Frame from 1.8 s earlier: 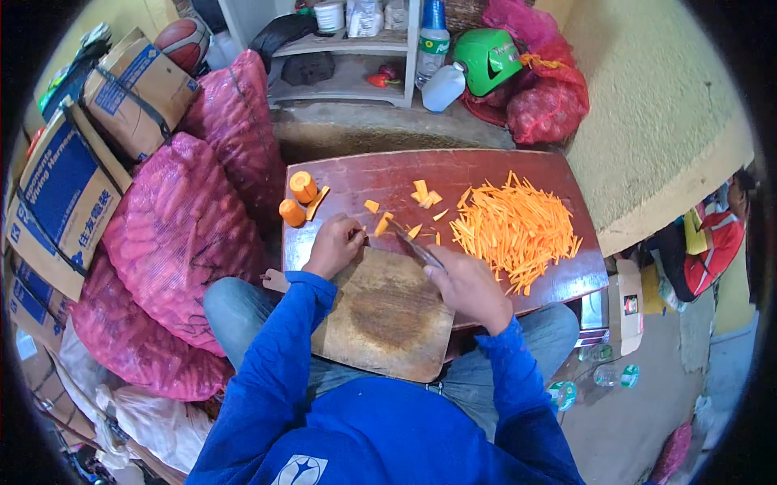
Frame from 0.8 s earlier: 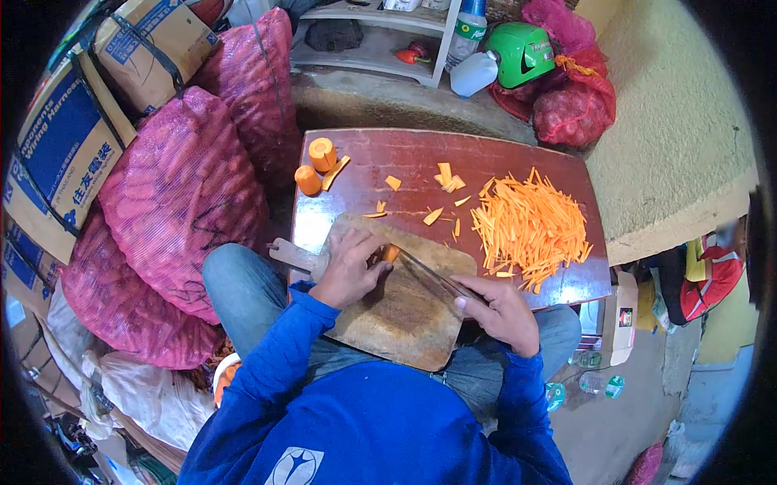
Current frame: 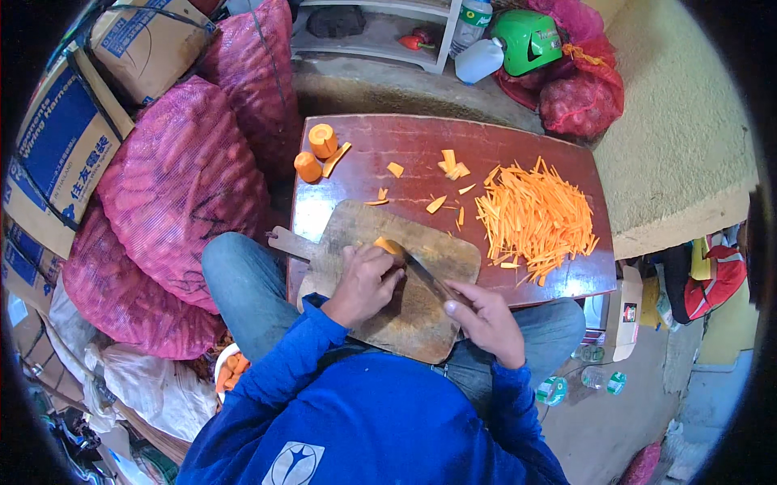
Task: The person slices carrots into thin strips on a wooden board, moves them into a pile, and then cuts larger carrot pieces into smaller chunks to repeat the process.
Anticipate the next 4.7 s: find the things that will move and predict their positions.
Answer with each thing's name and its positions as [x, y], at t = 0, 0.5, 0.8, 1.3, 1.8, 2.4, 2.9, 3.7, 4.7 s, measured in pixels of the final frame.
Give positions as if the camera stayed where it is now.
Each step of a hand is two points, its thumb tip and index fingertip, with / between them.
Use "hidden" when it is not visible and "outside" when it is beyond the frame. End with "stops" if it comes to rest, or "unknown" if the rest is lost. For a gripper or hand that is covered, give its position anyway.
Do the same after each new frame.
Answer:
patterned cleaver knife with wooden handle: [425, 275] [399, 268] [394, 266] [386, 262] [380, 258] [377, 257] [373, 255] [375, 260] [392, 303]
thick carrot slab: [386, 247] [387, 254] [386, 256] [387, 259] [386, 258] [385, 256] [388, 256] [389, 256] [402, 274]
left hand: [398, 274]/[398, 266] [379, 276]/[385, 258] [379, 282]/[387, 261] [380, 277]/[385, 263] [381, 274]/[382, 262] [382, 268]/[378, 263] [383, 264]/[379, 260] [381, 266]/[380, 256] [399, 265]/[400, 225]
right hand: [447, 306]/[444, 286] [425, 309]/[422, 279] [425, 318]/[425, 285] [421, 310]/[417, 283] [416, 304]/[413, 278] [412, 301]/[410, 273] [414, 295]/[411, 269] [417, 300]/[413, 272] [410, 343]/[418, 326]

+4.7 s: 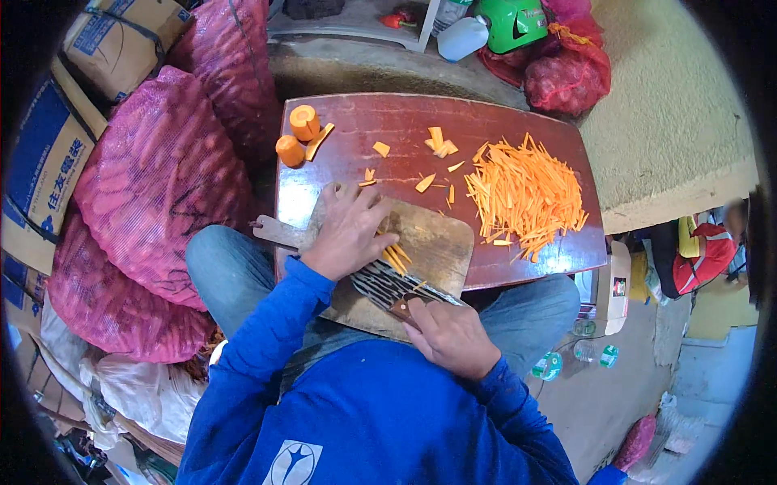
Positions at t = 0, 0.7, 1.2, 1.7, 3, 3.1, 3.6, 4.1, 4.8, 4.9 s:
patterned cleaver knife with wooden handle: [391, 289] [372, 283] [493, 217] [402, 242] stops
thick carrot slab: [395, 256] [399, 236] hidden hidden hidden hidden hidden hidden hidden hidden
tapered carrot slice: [425, 183] [425, 183] [425, 183] [425, 183] [435, 182] [412, 216] [383, 216] [464, 213] [434, 225] [432, 227]
left hand: [391, 247]/[390, 205] [347, 197]/[340, 179] [355, 210]/[350, 202] [339, 194]/[333, 188] [363, 205]/[357, 201] stops
right hand: [408, 327]/[415, 310] [397, 329]/[398, 301] [502, 242]/[496, 227] [411, 293]/[411, 261] [444, 186]/[453, 187] [424, 219]/[434, 223] [395, 223]/[406, 222] [466, 218]/[480, 227] [446, 226]/[450, 230] [446, 222]/[449, 226]

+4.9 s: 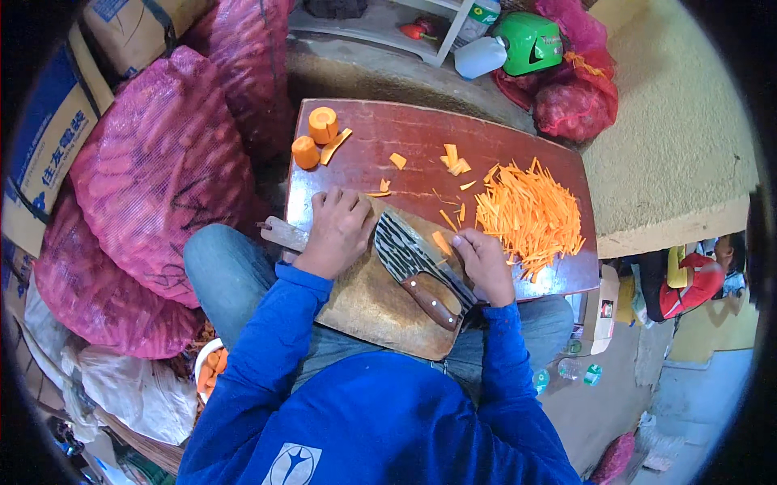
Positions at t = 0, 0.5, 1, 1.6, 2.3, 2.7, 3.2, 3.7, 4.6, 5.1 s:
patterned cleaver knife with wooden handle: [410, 258] [410, 258] [410, 258] [410, 258] [410, 258] [412, 253] [413, 257] [455, 262] [443, 272] [439, 278]
tapered carrot slice: [442, 244] [440, 243] [442, 243] [442, 243] [442, 243] [442, 243] [442, 243] [437, 241] [410, 258] [410, 257]
rectangular carrot slice: [454, 164] [454, 164] [454, 164] [446, 148] [394, 265] [390, 269] [396, 277] [372, 278] hidden hidden
left hand: [373, 218]/[367, 212] [366, 215]/[363, 207] [361, 208]/[360, 208] [362, 220]/[371, 204] [374, 252]/[382, 232] [380, 287]/[386, 254] [380, 289]/[389, 265] [353, 278]/[368, 264] [393, 277]/[394, 253] [394, 280]/[404, 258]
right hand: [454, 239]/[455, 243] [446, 241]/[447, 241] [454, 222]/[453, 220] [443, 156]/[451, 136] [398, 269]/[390, 248] [417, 312]/[419, 275] [418, 316]/[409, 280] [462, 305]/[467, 265] [451, 310]/[453, 274] [451, 320]/[454, 286]

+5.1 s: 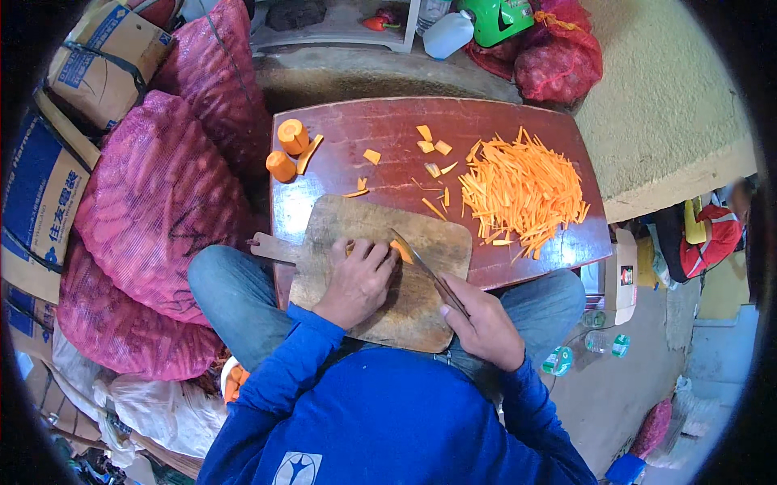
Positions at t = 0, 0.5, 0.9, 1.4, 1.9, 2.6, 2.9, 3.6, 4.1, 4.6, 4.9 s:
patterned cleaver knife with wooden handle: [425, 269] [419, 277] [401, 259] [397, 255] [410, 268] [469, 220] [401, 276] [402, 288] [389, 292] [375, 289] [367, 282]
rectangular carrot slice: hidden [341, 258] [341, 258] [341, 258] [345, 263] [351, 268] [382, 273] [388, 276] stops
left hand: [386, 276]/[392, 253] [388, 277]/[392, 263] [388, 277]/[392, 262] [388, 275]/[393, 260] [384, 271]/[392, 258] [348, 293]/[349, 264] [372, 286]/[375, 270] [369, 289]/[381, 268] [373, 289]/[381, 268] stops
right hand: [445, 310]/[445, 275] [439, 322]/[440, 285] [425, 310]/[425, 275] [422, 299]/[421, 268] [425, 294]/[423, 264] [477, 246]/[484, 220] [425, 308]/[421, 278] [419, 330]/[418, 297] [411, 326]/[411, 293] [409, 321]/[406, 292] [401, 310]/[400, 282]

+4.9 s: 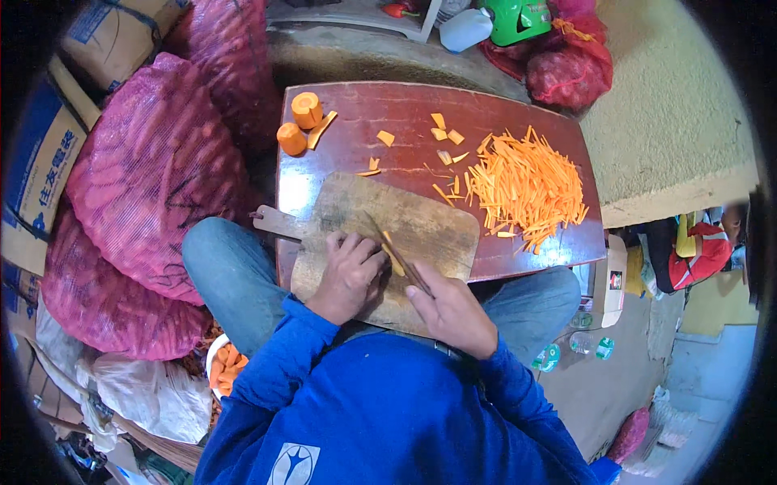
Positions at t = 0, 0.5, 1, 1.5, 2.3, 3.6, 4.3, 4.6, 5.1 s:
patterned cleaver knife with wooden handle: [399, 257] [394, 253] [395, 255] [393, 258] [390, 251] [398, 252] [466, 219] [469, 206] [444, 199]
left hand: [379, 272]/[384, 255] [377, 276]/[384, 254] [379, 276]/[385, 256] [378, 276]/[385, 255] [375, 276]/[388, 251] [359, 249]/[354, 252] [368, 252]/[364, 251] stops
right hand: [408, 293]/[407, 264] [406, 294]/[404, 261] [410, 294]/[406, 266] [407, 297]/[406, 271] [405, 291]/[402, 263] [420, 293]/[416, 272] [475, 240]/[471, 229] [484, 235]/[483, 215] [470, 218]/[463, 199]

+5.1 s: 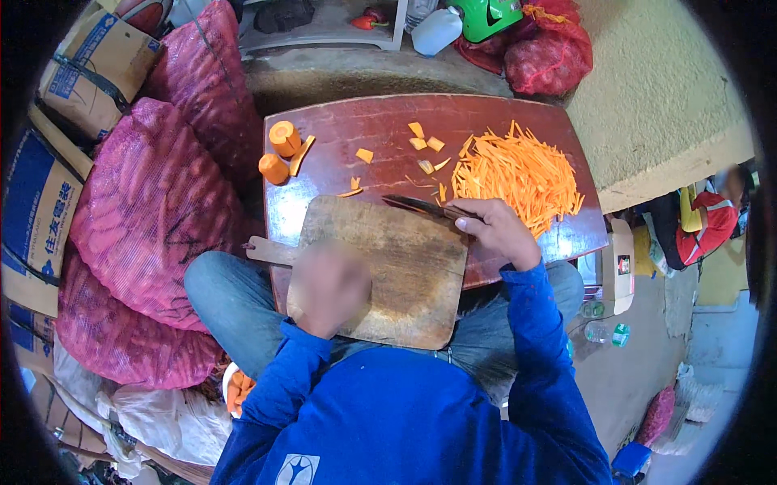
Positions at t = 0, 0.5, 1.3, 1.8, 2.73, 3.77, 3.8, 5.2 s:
patterned cleaver knife with wooden handle: [431, 209] [478, 172] [495, 187] [501, 181] [420, 218] [416, 233] stops
pile of thin carrot strips: [517, 177] [530, 170] [530, 168] [534, 167] [527, 185] [524, 177] [524, 176] [514, 183]
right hand: [459, 225]/[451, 206] [498, 189]/[497, 175] [510, 198]/[511, 190] [516, 194]/[519, 185] [436, 255]/[437, 234] [476, 205]/[480, 205] [485, 201]/[489, 203] [519, 173]/[529, 153]

